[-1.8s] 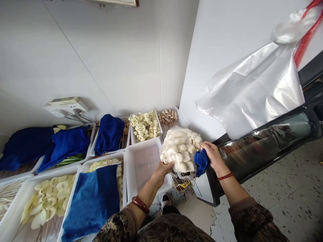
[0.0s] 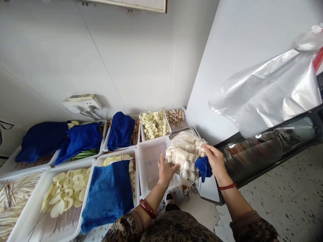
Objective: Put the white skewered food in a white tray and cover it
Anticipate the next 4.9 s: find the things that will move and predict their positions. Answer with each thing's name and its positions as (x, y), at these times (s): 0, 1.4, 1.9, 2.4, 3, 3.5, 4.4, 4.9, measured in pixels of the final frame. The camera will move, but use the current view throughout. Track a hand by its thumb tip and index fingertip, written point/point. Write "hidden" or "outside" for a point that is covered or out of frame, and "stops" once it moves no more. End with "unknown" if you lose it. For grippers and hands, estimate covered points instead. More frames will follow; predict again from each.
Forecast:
plastic-wrapped bunch of white skewered food: (185, 155) (191, 159) (181, 165) (147, 163) (152, 166) (156, 163) (159, 156) (161, 163)
blue cloth: (203, 167) (208, 168) (200, 183) (161, 171) (166, 172) (170, 166) (170, 191) (176, 193)
left hand: (180, 165)/(164, 153) (180, 168)/(179, 157) (169, 183)/(174, 176) (141, 173)/(144, 166) (143, 176)/(136, 161) (148, 175)/(143, 165) (159, 168)/(150, 153) (156, 154)/(156, 147)
right hand: (204, 148)/(202, 147) (210, 148)/(209, 145) (207, 159)/(204, 155) (165, 152)/(161, 152) (172, 156)/(168, 155) (170, 152)/(167, 151) (165, 168)/(168, 163) (175, 173)/(175, 174)

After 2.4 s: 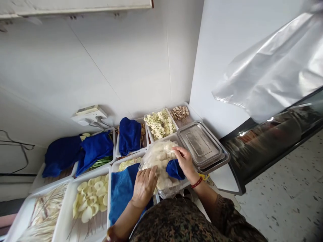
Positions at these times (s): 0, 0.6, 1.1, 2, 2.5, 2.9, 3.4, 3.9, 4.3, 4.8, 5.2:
plastic-wrapped bunch of white skewered food: (160, 163) (165, 165) (168, 162) (170, 154) (173, 161) (174, 162) (171, 162) (171, 162) (169, 160) stops
blue cloth: (175, 169) (181, 169) (183, 163) (188, 187) (194, 189) (196, 194) (190, 197) (190, 201) (188, 198) (185, 194) (184, 192)
left hand: (156, 174)/(158, 167) (158, 176)/(150, 163) (163, 175)/(157, 165) (173, 166)/(161, 153) (167, 153)/(166, 146) (167, 153)/(168, 149) (159, 143)/(162, 145) (160, 142)/(163, 144) (159, 139)/(161, 142) (161, 143)/(161, 143) (152, 149)/(153, 150)
right hand: (176, 150)/(172, 151) (184, 153)/(180, 152) (181, 149)/(178, 148) (179, 165)/(181, 160) (190, 169)/(189, 170) (189, 178)/(192, 180) (184, 185)/(187, 182) (183, 183)/(184, 186) (182, 179)/(183, 184) (179, 176)/(180, 179) (180, 175)/(181, 179)

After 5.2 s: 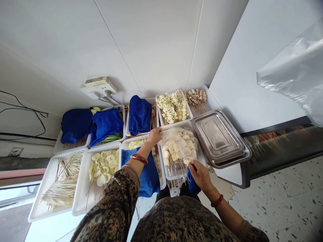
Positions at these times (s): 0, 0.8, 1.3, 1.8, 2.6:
blue cloth: (193, 182) (187, 183) (189, 184) (187, 180) (199, 177)
left hand: (162, 133)/(163, 134) (164, 130)/(164, 135) (165, 130)/(166, 127) (171, 132)/(173, 132) (170, 170)/(163, 157)
right hand: (190, 164)/(190, 168) (184, 164)/(184, 168) (186, 167)/(186, 171) (184, 159)/(184, 163) (200, 164)/(203, 156)

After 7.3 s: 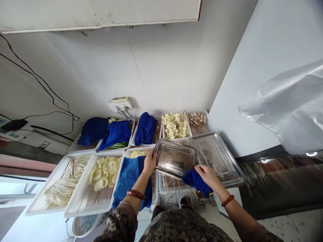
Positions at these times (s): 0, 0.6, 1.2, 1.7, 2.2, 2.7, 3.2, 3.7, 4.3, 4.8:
blue cloth: (197, 182) (200, 182) (195, 187) (206, 194) (235, 194) (186, 203) (163, 220) outside outside outside
small steel tray: (175, 159) (176, 159) (175, 159) (176, 161) (178, 165) stops
left hand: (156, 153)/(156, 147) (176, 161)/(171, 148) (176, 159)/(174, 148) (182, 162)/(179, 149) (188, 164)/(183, 150) (188, 199)/(182, 185) (147, 222)/(146, 217) outside outside outside
right hand: (195, 167)/(194, 172) (194, 164)/(194, 153) (188, 170)/(190, 159) (203, 180)/(200, 174) (238, 169)/(230, 166) (187, 216)/(182, 184) (173, 206)/(164, 195) outside/(92, 239) outside outside

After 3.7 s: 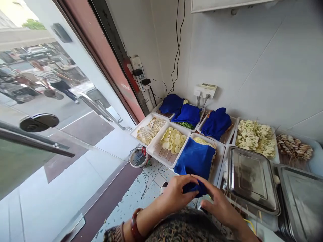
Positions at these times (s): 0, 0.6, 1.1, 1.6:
blue cloth: (195, 188) (157, 170) (161, 180) (148, 139)
left hand: (197, 193)/(200, 187) (148, 165)/(149, 169) (154, 165)/(157, 171) (141, 126)/(138, 133)
right hand: (199, 204)/(192, 179) (167, 169)/(165, 167) (174, 176)/(171, 181) (165, 150)/(164, 153)

